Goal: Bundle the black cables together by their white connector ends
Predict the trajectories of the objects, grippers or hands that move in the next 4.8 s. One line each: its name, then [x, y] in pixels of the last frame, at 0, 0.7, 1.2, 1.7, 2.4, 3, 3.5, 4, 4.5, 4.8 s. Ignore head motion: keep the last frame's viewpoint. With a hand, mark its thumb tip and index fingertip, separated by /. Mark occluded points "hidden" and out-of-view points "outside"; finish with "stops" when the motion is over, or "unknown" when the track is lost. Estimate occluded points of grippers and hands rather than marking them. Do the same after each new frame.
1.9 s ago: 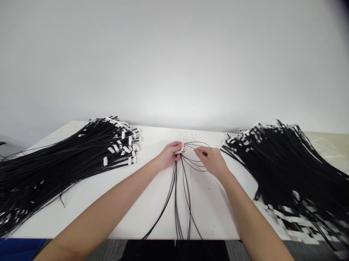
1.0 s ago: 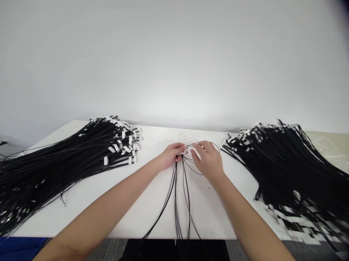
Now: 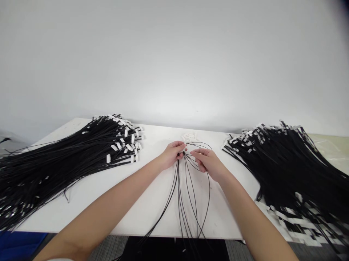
right hand: [193, 153]/[193, 156] [187, 165]/[189, 167] [190, 167]/[189, 171] [196, 153]/[194, 152] [252, 132]/[247, 131] [201, 151]/[202, 156] [201, 152]/[203, 158] [203, 149]/[201, 151] [198, 151]/[195, 152] [201, 148]/[197, 146]

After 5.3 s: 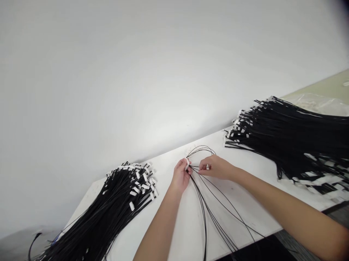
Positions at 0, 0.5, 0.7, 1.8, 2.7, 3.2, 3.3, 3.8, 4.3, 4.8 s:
left hand: [187, 159]/[188, 161] [187, 157]/[189, 159] [188, 158]/[189, 159] [189, 158]/[191, 158] [194, 161]/[196, 161] [194, 160]/[195, 161] [192, 159]/[194, 159] [190, 159]/[192, 158] stops
right hand: [201, 172]/[202, 173] [201, 160]/[198, 157] [218, 139]/[213, 139] [205, 156]/[203, 159] [204, 159]/[201, 161] [204, 159]/[201, 162] [203, 159]/[199, 158] [205, 152]/[203, 154] [225, 129]/[223, 127] [206, 158]/[207, 163]

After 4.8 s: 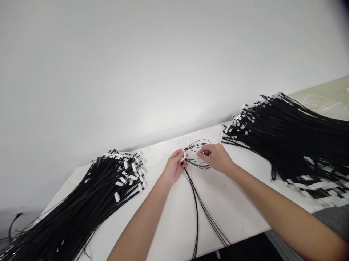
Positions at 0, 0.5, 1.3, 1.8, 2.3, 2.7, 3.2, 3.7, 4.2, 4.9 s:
left hand: [183, 152]/[185, 151] [184, 153]/[185, 151] [185, 152]/[186, 152] [187, 154]/[189, 155] [188, 156]/[190, 157] [184, 153]/[187, 153] [182, 153]/[184, 154] [181, 152]/[183, 152] stops
right hand: [200, 153]/[201, 158] [201, 154]/[204, 159] [200, 153]/[197, 154] [196, 154]/[195, 155] [196, 155]/[194, 156] [196, 160]/[193, 159] [190, 168]/[197, 174] [190, 165]/[195, 171] [189, 164]/[192, 173] [192, 162]/[196, 164]

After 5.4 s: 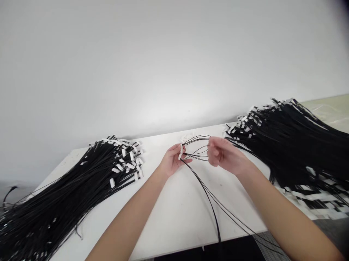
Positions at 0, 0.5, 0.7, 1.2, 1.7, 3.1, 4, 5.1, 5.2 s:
right hand: [214, 140]/[213, 148] [258, 116]/[247, 116] [231, 134]/[227, 130] [197, 152]/[198, 154] [196, 154]/[196, 155] [195, 156]/[195, 156] [192, 163]/[196, 166] [227, 128]/[221, 130] [240, 124]/[232, 127]

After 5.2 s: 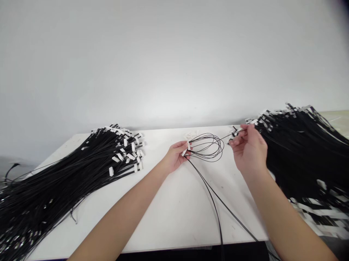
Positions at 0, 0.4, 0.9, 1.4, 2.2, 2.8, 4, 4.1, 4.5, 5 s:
right hand: [253, 125]/[244, 127] [229, 134]/[228, 131] [211, 154]/[211, 157] [211, 153]/[211, 157] [210, 156]/[208, 159] [209, 151]/[208, 154] [203, 152]/[201, 148] [205, 154]/[202, 152] [201, 166]/[199, 169] [198, 160]/[197, 164]

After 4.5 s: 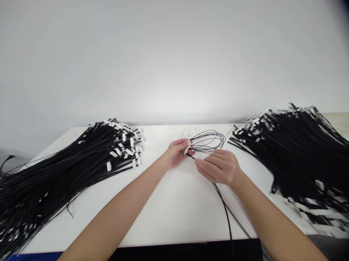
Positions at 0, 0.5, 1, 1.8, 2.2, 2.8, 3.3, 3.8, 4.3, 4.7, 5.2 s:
right hand: [201, 163]/[199, 166] [198, 157]/[197, 161] [196, 154]/[197, 157] [224, 129]/[216, 131] [265, 119]/[247, 120] [206, 148]/[213, 157] [207, 151]/[218, 157] [208, 150]/[218, 156] [209, 153]/[218, 157] [207, 151]/[208, 158] [207, 151]/[205, 157]

